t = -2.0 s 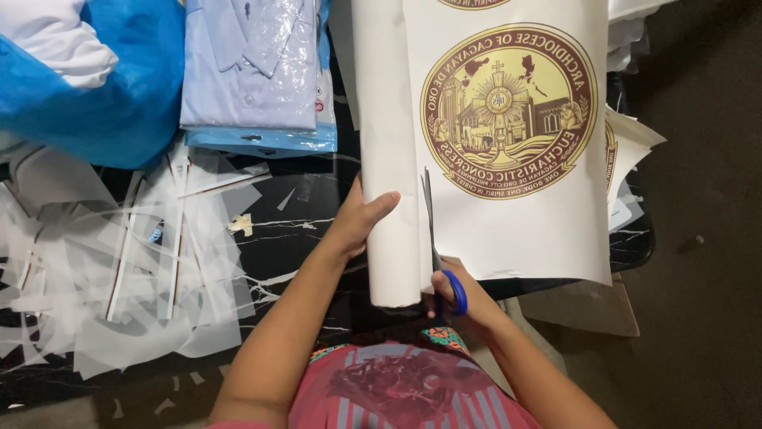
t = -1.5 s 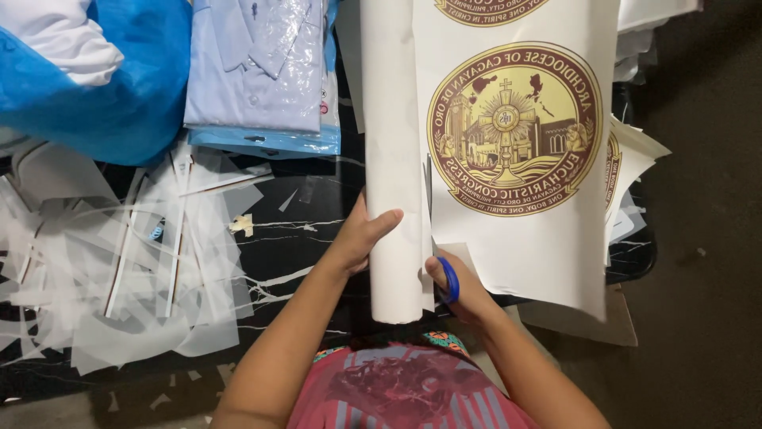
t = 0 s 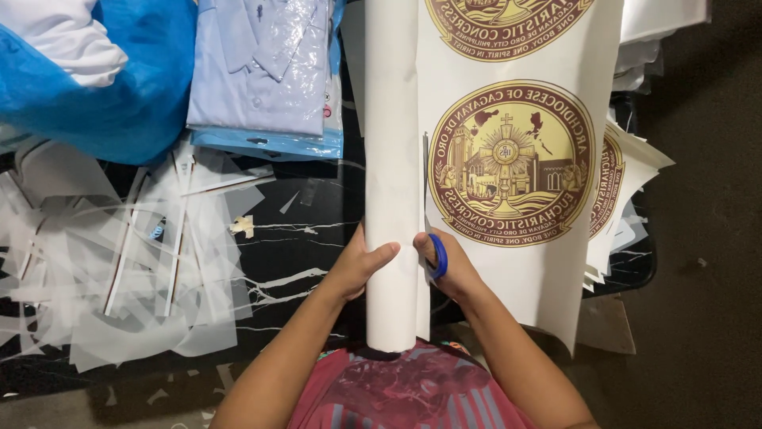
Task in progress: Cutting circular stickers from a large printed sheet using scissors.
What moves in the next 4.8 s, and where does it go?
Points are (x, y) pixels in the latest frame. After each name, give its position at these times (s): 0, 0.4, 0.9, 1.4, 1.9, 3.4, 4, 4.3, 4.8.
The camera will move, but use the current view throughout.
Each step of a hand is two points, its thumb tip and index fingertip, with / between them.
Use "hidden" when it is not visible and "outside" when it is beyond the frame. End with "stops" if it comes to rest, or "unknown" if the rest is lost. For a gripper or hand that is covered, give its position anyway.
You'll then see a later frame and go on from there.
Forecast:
blue-handled scissors: (429, 226) (428, 208) (416, 186) (402, 179) (394, 163) (379, 102) (374, 80) (375, 56) (373, 42)
white paper roll printed with round seals: (392, 173) (389, 175) (378, 174) (362, 178) (351, 179) (335, 178) (325, 178) (322, 189) (318, 194)
left hand: (396, 246)/(389, 210) (393, 254)/(388, 214) (379, 261)/(373, 218) (360, 271)/(360, 230) (345, 278)/(349, 235) (323, 287)/(328, 240) (310, 286)/(316, 238) (305, 298)/(312, 248) (301, 307)/(309, 257)
right hand: (422, 234)/(405, 244) (423, 212)/(414, 234) (414, 192)/(395, 211) (399, 183)/(381, 202) (395, 167)/(379, 190) (372, 101)/(356, 119) (367, 78)/(347, 96) (371, 53)/(351, 71) (368, 38)/(342, 58)

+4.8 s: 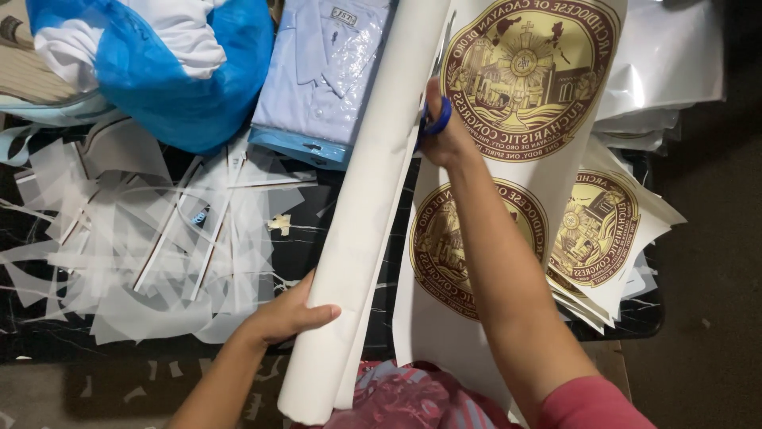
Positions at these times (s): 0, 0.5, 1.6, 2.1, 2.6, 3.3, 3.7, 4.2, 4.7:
blue-handled scissors: (435, 83) (433, 79) (450, 56) (441, 70) (434, 86) (413, 168) (416, 173) (408, 188) (411, 215)
white paper roll printed with round seals: (364, 209) (362, 209) (372, 206) (369, 204) (371, 202) (355, 198) (362, 212) (360, 228) (363, 227)
left hand: (336, 311)/(343, 266) (329, 325)/(328, 280) (331, 347)/(331, 297) (317, 366)/(319, 318) (395, 152)/(371, 117) (374, 175)/(369, 139) (377, 212)/(368, 165) (372, 240)/(360, 191) (345, 199)/(347, 196)
right hand: (435, 79)/(401, 92) (429, 72)/(404, 92) (454, 46)/(430, 77) (439, 57)/(414, 83) (431, 75)/(419, 91) (406, 177)/(395, 193) (409, 181)/(395, 201) (400, 192)/(383, 202) (421, 220)/(395, 235)

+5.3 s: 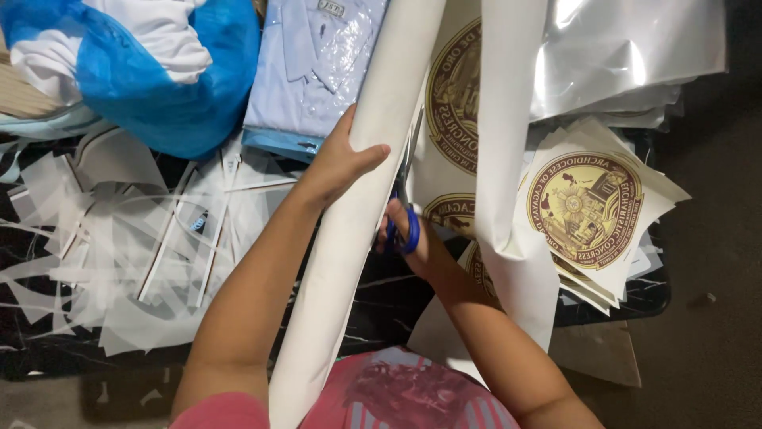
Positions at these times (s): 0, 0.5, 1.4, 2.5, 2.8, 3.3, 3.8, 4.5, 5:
blue-handled scissors: (401, 197) (402, 183) (403, 185) (415, 138) (417, 142) (429, 104) (423, 139) (442, 303) (463, 330)
white paper roll printed with round seals: (356, 209) (354, 207) (349, 200) (364, 201) (361, 200) (361, 191) (324, 175) (283, 176) (300, 180)
left hand: (387, 149)/(376, 104) (387, 146)/(375, 99) (392, 110)/(379, 73) (389, 173)/(376, 124) (375, 130)/(368, 124) (403, 89)/(398, 65) outside (356, 8)/outside (382, 14)/outside
right hand: (396, 201)/(379, 223) (398, 187)/(374, 202) (413, 165)/(390, 197) (418, 131)/(391, 155) (415, 141)/(390, 157) (424, 96)/(399, 118) (411, 148)/(410, 161) (465, 313)/(467, 287) (489, 338)/(480, 316)

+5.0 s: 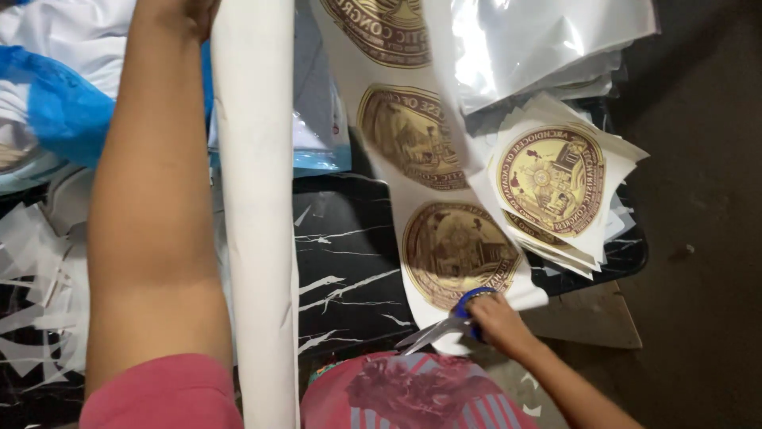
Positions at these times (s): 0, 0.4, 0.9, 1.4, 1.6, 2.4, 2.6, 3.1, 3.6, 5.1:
blue-handled scissors: (455, 321) (630, 306) (459, 246) (359, 152) (364, 150) (363, 162) (363, 145) (361, 139) (360, 137) (369, 106)
white paper roll printed with round seals: (258, 197) (287, 203) (304, 200) (303, 198) (319, 199) (318, 206) (319, 206) (315, 206) (311, 203) (315, 186)
left hand: (308, 25)/(302, 3) (318, 25)/(311, 1) (325, 79)/(317, 44) (316, 123)/(313, 91) (330, 151)/(326, 120) (325, 171)/(321, 142) (326, 177)/(321, 147) (321, 184)/(318, 154) (318, 195)/(322, 163) (341, 92)/(327, 72)
right hand: (481, 324)/(469, 304) (651, 337)/(635, 294) (468, 260)/(450, 266) (372, 163)/(345, 188) (362, 151)/(341, 169) (356, 160)/(340, 184) (360, 142)/(343, 165) (357, 137)/(340, 164) (358, 130)/(353, 160) (363, 100)/(354, 130)

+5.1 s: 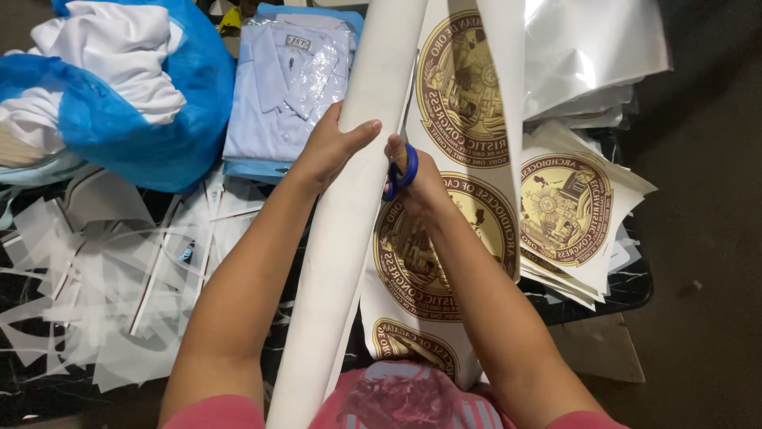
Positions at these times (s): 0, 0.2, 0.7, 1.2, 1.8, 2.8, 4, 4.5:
blue-handled scissors: (401, 137) (405, 126) (406, 112) (412, 96) (424, 63) (440, 66) (441, 75) (450, 85)
white paper roll printed with round seals: (345, 209) (345, 209) (343, 207) (341, 204) (346, 199) (362, 199) (362, 187) (358, 184)
left hand: (377, 123)/(364, 104) (376, 129)/(363, 107) (375, 130)/(362, 104) (371, 135)/(356, 106) (372, 150)/(354, 114) (373, 153)/(360, 131) (393, 89)/(396, 75) (384, 99)/(382, 84)
right hand: (397, 132)/(385, 158) (410, 114)/(389, 142) (408, 103)/(376, 125) (415, 90)/(387, 113) (427, 53)/(393, 78) (444, 63)/(420, 94) (444, 74)/(418, 97) (449, 78)/(432, 102)

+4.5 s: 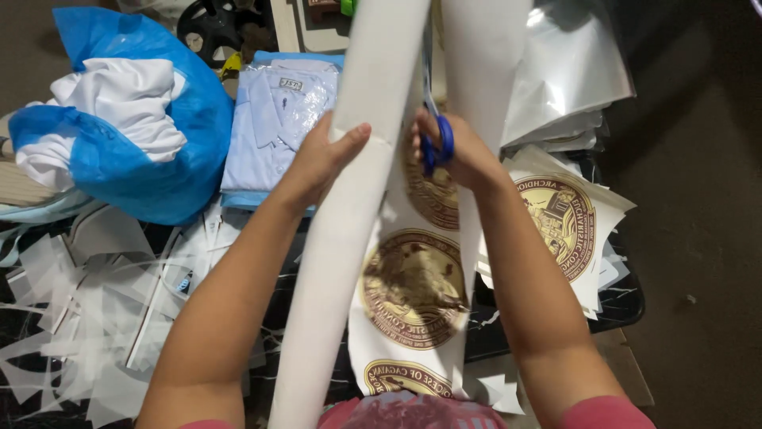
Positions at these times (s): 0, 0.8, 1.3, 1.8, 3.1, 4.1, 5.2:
blue-handled scissors: (431, 113) (548, 6) (404, 170) (409, 120) (416, 145) (425, 174) (421, 165)
white paper roll printed with round seals: (345, 209) (356, 203) (308, 206) (318, 212) (349, 217) (365, 217) (369, 219)
left hand: (367, 128)/(367, 114) (381, 158)/(359, 123) (298, 149)/(324, 145) (317, 158)/(341, 142) (344, 197)/(376, 173) (345, 261)/(357, 234) (402, 144)/(386, 130)
right hand: (428, 107)/(416, 129) outside (443, 199)/(384, 197) (440, 142)/(385, 145) (422, 153)/(388, 166) (429, 175)/(404, 189) (409, 163)/(397, 169)

